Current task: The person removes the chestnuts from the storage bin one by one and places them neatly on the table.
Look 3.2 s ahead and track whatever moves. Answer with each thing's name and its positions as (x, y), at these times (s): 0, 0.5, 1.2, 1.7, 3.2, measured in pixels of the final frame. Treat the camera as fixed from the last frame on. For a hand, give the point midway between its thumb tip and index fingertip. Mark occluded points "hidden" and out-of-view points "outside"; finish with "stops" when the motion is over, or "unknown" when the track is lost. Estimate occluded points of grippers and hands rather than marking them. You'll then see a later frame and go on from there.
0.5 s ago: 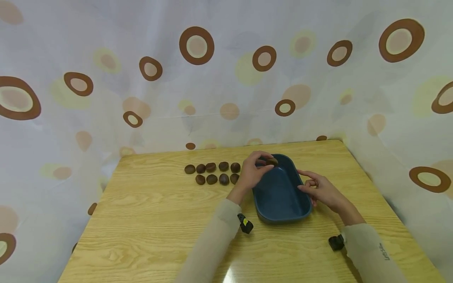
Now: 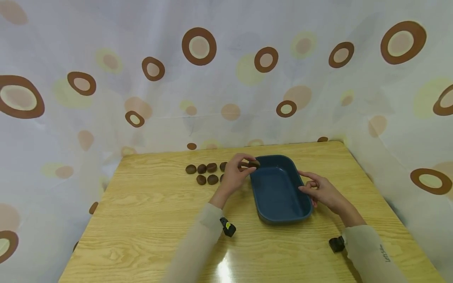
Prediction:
brown chestnut: (254, 164) (224, 167) (196, 168) (189, 171) (191, 179)
left hand: (259, 163) (232, 166) (203, 167) (198, 169) (197, 175)

